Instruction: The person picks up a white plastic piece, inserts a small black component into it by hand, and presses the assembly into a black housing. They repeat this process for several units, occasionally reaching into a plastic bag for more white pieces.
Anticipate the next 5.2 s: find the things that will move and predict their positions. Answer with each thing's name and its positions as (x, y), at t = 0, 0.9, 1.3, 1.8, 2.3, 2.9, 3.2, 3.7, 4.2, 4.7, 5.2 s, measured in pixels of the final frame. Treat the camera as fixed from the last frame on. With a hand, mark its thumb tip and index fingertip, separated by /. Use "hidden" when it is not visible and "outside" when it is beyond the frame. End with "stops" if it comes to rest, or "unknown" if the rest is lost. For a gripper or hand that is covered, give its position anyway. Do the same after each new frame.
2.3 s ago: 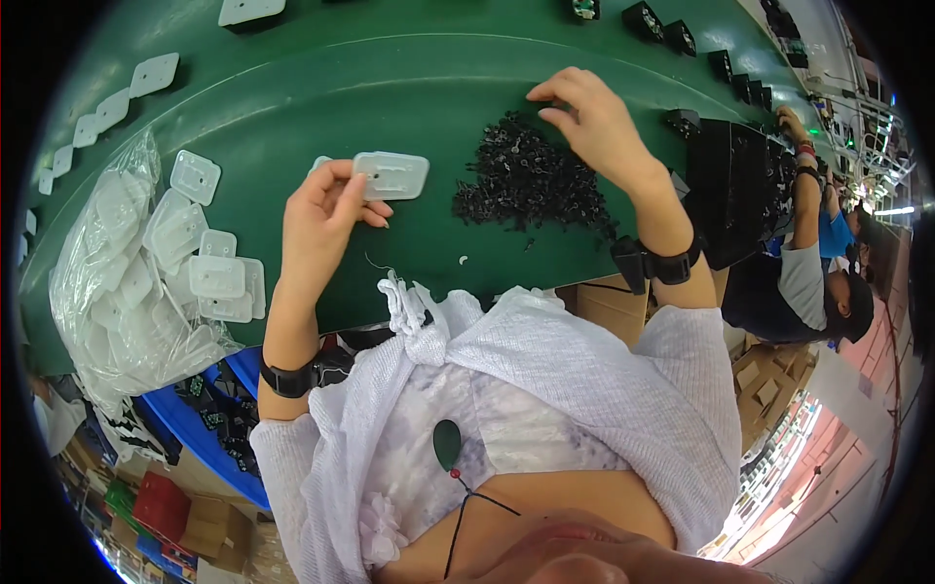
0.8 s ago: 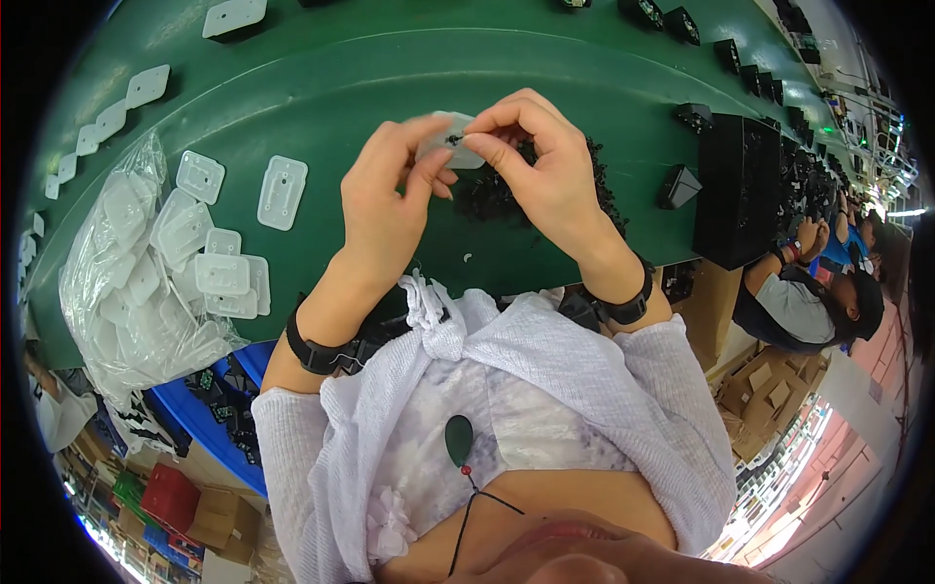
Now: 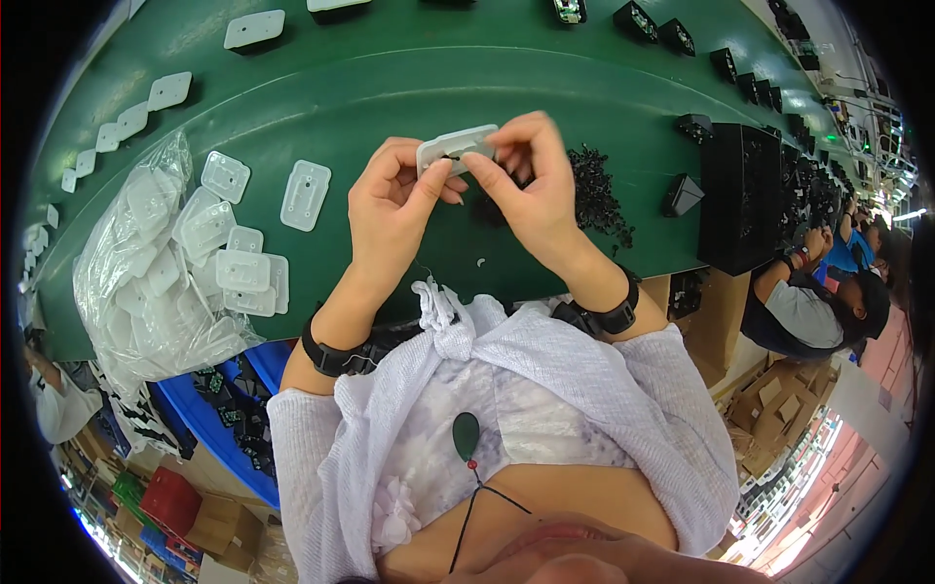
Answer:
translucent white plastic cover: (457, 150) (420, 171) (419, 149) (416, 151) (421, 140) (427, 126) (430, 119) (439, 23) outside outside outside
black plastic housing: hidden hidden (506, 47) (444, 131) (437, 145) (444, 135) (414, 102) (428, 9) (448, 11) (400, 15) (400, 15)
small black component: (451, 156) (415, 163) hidden hidden hidden hidden hidden hidden hidden hidden hidden
left hand: (443, 164)/(445, 161) (413, 147)/(392, 129) (431, 181)/(405, 126) (387, 175)/(384, 121) (388, 185)/(413, 138) (425, 178)/(414, 127) (414, 144)/(416, 136) (380, 169)/(380, 152) (400, 163)/(396, 138) (586, 190)/(562, 174) (493, 218)/(475, 160)
right hand: (467, 159)/(482, 143) outside (505, 50)/(508, 9) (472, 139)/(447, 101) (462, 147)/(427, 122) (459, 129)/(423, 104) (442, 121)/(425, 79) (438, 15)/outside outside outside outside

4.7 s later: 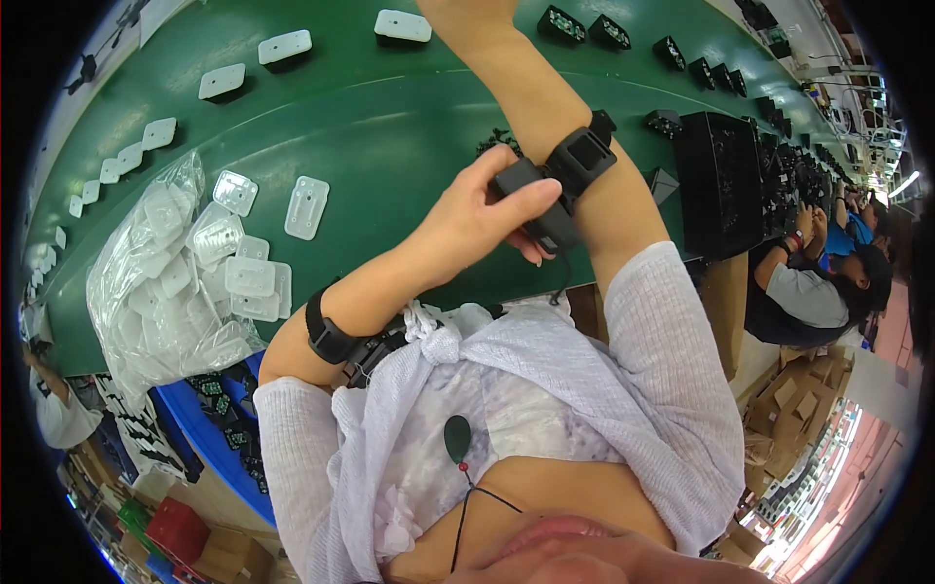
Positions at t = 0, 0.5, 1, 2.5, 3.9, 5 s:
translucent white plastic cover: (305, 207) (305, 207) (298, 194) (375, 169) (426, 161) (424, 154)
left hand: (559, 187)/(540, 179) (480, 226)/(461, 175) (308, 206)/(277, 170) (337, 141)/(352, 154) (420, 165)/(424, 154) (413, 161)/(409, 162)
right hand: outside outside (613, 202)/(625, 181) (470, 151)/(455, 119) (438, 157)/(439, 150) (435, 161)/(448, 151)

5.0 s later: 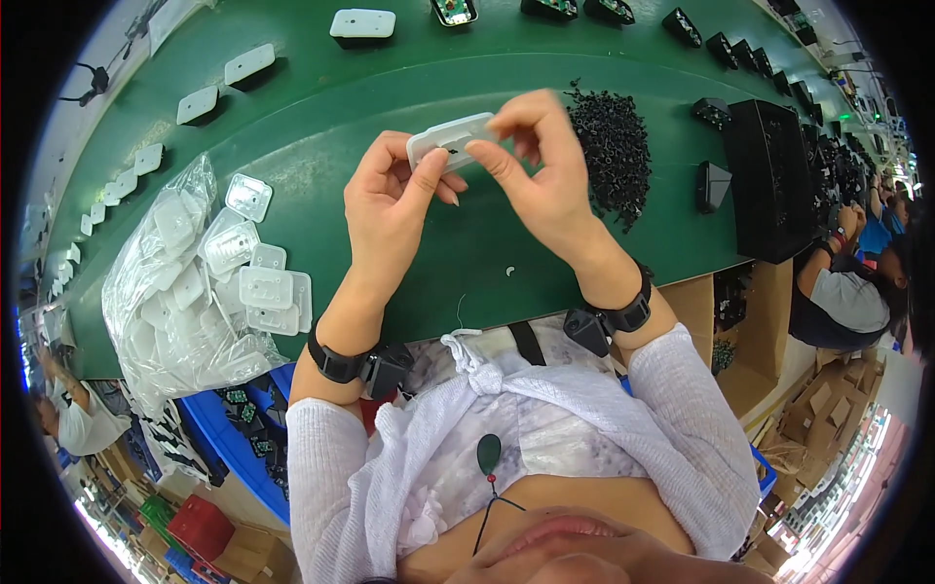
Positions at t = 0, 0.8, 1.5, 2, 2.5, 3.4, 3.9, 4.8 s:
translucent white plastic cover: (454, 142) (419, 178) (430, 164) (419, 198) (428, 130) (446, 32) (454, 7) (390, 15)
translucent white plastic cover: (247, 197) (247, 197) (247, 197) (247, 197) (247, 197) (257, 184) (268, 175) (318, 161)
black plastic housing: (453, 12) (453, 12) (455, 95) (421, 179) (425, 186) (451, 15) (451, 20) (388, 31)
small black component: (450, 152) (410, 173) hidden hidden hidden hidden hidden hidden
left hand: (442, 153)/(438, 155) (383, 150)/(399, 143) (434, 196)/(415, 144) (380, 216)/(394, 162) (402, 225)/(407, 176) (280, 179)/(241, 169) (276, 207)/(265, 170) (312, 165)/(301, 151)
right hand: (468, 153)/(481, 141) (433, 94)/(463, 59) (463, 98)/(458, 65) (445, 180)/(421, 148) (448, 191)/(420, 158) (449, 24)/(446, 0) outside (472, 137)/(475, 136)

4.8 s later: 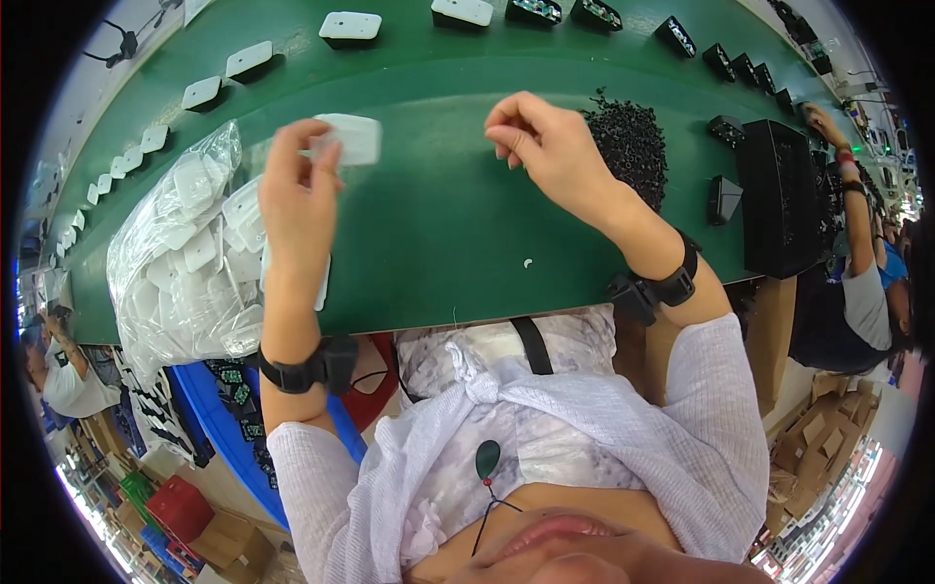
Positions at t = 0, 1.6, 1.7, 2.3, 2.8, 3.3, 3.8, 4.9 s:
translucent white plastic cover: (345, 140) (482, 125) (482, 125) (494, 147) (442, 150) (445, 156) (452, 172) (451, 155)
black plastic housing: (533, 10) (533, 10) (533, 10) (533, 10) (533, 10) (486, 84) (452, 151) (436, 129)
small black component: hidden (475, 153) (476, 153) (453, 149) (438, 147) hidden hidden hidden
left hand: (337, 147)/(327, 132) (471, 156)/(469, 153) (471, 157)/(469, 154) (472, 154)/(472, 153) (415, 130)/(423, 129) (461, 181)/(431, 130) (418, 185)/(434, 123) (438, 172)/(436, 147)
right hand: (494, 135)/(497, 135) (486, 153)/(495, 151) (485, 152)/(494, 151) (486, 155)/(507, 136) (488, 35)/outside (504, 98)/(509, 55) (501, 151)/(473, 112) (464, 156)/(452, 107)

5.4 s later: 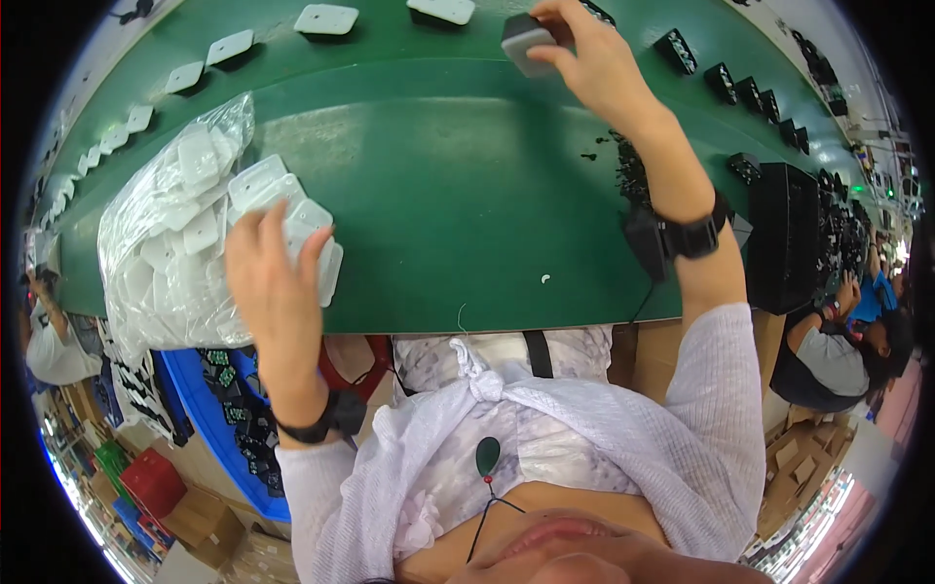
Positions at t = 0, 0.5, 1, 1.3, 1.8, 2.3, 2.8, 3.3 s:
translucent white plastic cover: (530, 51) (531, 19) stops
translucent white plastic cover: (308, 226) (311, 247) (349, 210) (487, 153) (524, 181) (505, 137) (513, 138) (521, 147)
left hand: (327, 231)/(293, 200) (293, 275)/(295, 220) (327, 240)/(331, 191) (454, 169)/(469, 111) (506, 161)/(507, 148) (491, 157)/(489, 131) (495, 159)/(494, 153) (496, 160)/(494, 161)
right hand: (535, 53)/(535, 16) (523, 17)/outside (580, 138)/(585, 127) (572, 153)/(573, 148) (523, 145)/(531, 129) (522, 156)/(531, 150) (511, 156)/(520, 153) (523, 150)/(543, 129)

